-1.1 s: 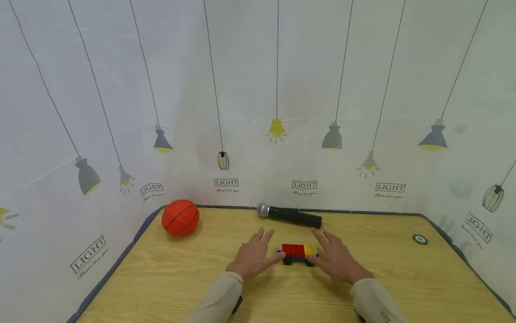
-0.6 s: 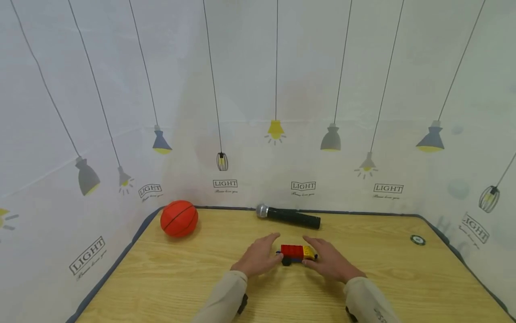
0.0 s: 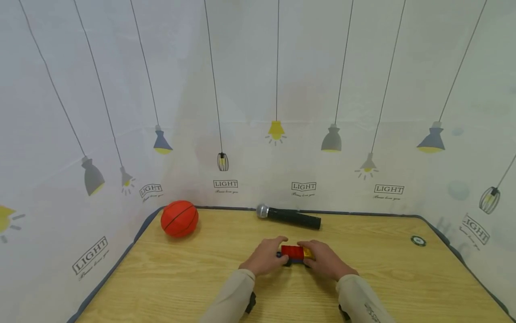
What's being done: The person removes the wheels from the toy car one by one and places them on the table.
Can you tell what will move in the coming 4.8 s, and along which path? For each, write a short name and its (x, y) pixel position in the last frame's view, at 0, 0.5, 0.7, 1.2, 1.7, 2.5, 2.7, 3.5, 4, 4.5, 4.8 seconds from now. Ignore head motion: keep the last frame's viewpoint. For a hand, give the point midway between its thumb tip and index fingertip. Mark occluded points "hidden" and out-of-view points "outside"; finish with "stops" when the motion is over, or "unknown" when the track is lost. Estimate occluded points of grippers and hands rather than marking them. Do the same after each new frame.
red, yellow and blue toy car: (296, 254) (294, 255) (294, 255) (297, 247) (301, 239) (298, 244) (298, 245) (298, 247) (297, 248) (298, 251) (296, 244)
small black toy wheel: (287, 264) (286, 258) (286, 256) (285, 250) (288, 233) (286, 232) stops
small black toy wheel: hidden (304, 270) (303, 271) (304, 262) (304, 253) (299, 257) (299, 258) (297, 261) (293, 264) (295, 266) (295, 260)
left hand: (288, 244) (287, 245) (286, 245) (283, 238) (283, 227) (293, 227) (294, 227) (292, 229) (293, 230) (292, 240) (291, 227)
right hand: (298, 248) (296, 252) (296, 253) (298, 244) (301, 235) (298, 236) (297, 237) (294, 228) (293, 229) (292, 232) (292, 227)

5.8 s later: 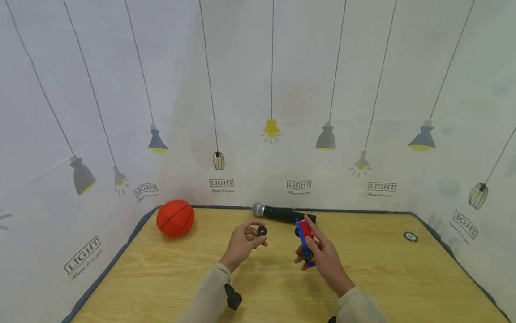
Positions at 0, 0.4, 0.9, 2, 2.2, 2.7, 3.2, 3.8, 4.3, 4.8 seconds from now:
red, yellow and blue toy car: (305, 240) (302, 240) (302, 243) (298, 246) (298, 246) (295, 242) (298, 238) (301, 240) (296, 247) (293, 252)
small black toy wheel: (262, 231) (253, 236) (240, 245) stops
small black toy wheel: (307, 255) (305, 256) (305, 259) (301, 262) (301, 262) (297, 259) (293, 253) (284, 247) (280, 241) (281, 237)
left hand: (267, 227) (256, 232) (244, 241) (241, 238) (243, 234) (274, 235) (293, 247) (288, 241) (285, 237) (285, 232)
right hand: (303, 222) (300, 223) (298, 227) (293, 230) (294, 229) (293, 229) (296, 227) (303, 227) (298, 234) (290, 245)

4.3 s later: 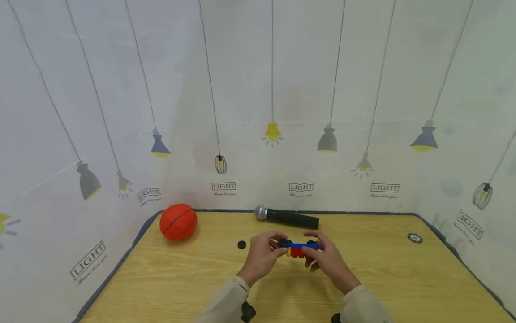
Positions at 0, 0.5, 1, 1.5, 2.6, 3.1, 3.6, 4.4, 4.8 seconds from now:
red, yellow and blue toy car: (299, 249) (296, 255) (295, 255) (292, 259) (289, 264) (289, 265) (289, 268) (290, 267) (286, 259)
small black toy wheel: (283, 244) (283, 240) (284, 237) (284, 237) (280, 243) (281, 244) (280, 247) (280, 246) (273, 240)
left hand: (288, 239) (288, 235) (288, 232) (288, 233) (287, 239) (287, 239) (287, 243) (287, 244) (283, 229)
right hand: (300, 236) (293, 248) (290, 238) (285, 248) (283, 254) (284, 254) (285, 256) (284, 254) (280, 250)

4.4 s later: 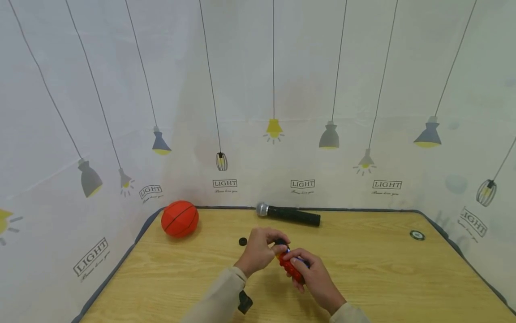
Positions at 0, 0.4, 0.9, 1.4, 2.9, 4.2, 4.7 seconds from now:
red, yellow and blue toy car: (291, 264) (287, 256) (294, 254) (300, 255) stops
small black toy wheel: (281, 243) (274, 237) (265, 231) (252, 241) (230, 239) (235, 240) (235, 240)
left hand: (288, 242) (284, 226) (273, 226) (259, 237) (236, 236) stops

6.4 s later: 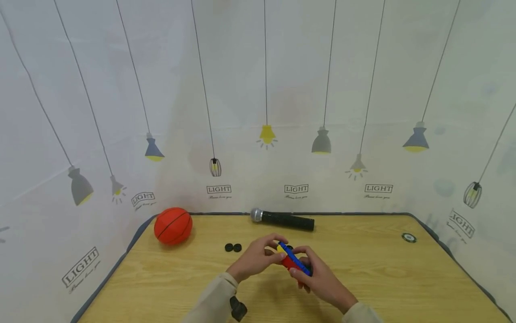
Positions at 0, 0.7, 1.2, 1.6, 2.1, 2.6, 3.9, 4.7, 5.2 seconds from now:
small black toy wheel: (289, 249) (289, 248) (288, 242) (288, 240) (284, 237) (276, 248) (275, 241) (277, 247) (280, 246)
left hand: (286, 243) (286, 246) (285, 240) (284, 238) (278, 234) (278, 244) (280, 234) (284, 242) (287, 242)
right hand: (289, 253) (289, 252) (287, 250) (289, 246) (295, 243) (289, 246) stops

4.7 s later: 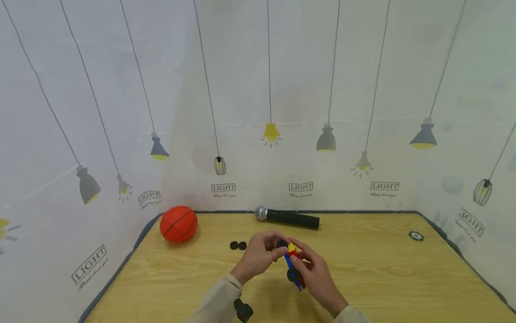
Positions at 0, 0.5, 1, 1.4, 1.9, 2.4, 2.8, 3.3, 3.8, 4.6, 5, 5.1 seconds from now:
red, yellow and blue toy car: (294, 262) (297, 263) (297, 264) (297, 263) (299, 259) (302, 260) (299, 261) (297, 262) (298, 261) (302, 255) (305, 251) (306, 251)
small black toy wheel: (281, 245) (285, 244) (285, 246) (280, 242) (273, 238) (251, 240) (251, 245) stops
left hand: (288, 241) (292, 240) (291, 242) (294, 246) (278, 234) (255, 237) (254, 241) (257, 242) (256, 237) (288, 248) (299, 254) (300, 256)
right hand: (289, 241) (292, 241) (292, 241) (294, 241) (296, 238) (298, 239) (295, 241) (293, 242) (294, 240) (301, 235) stops

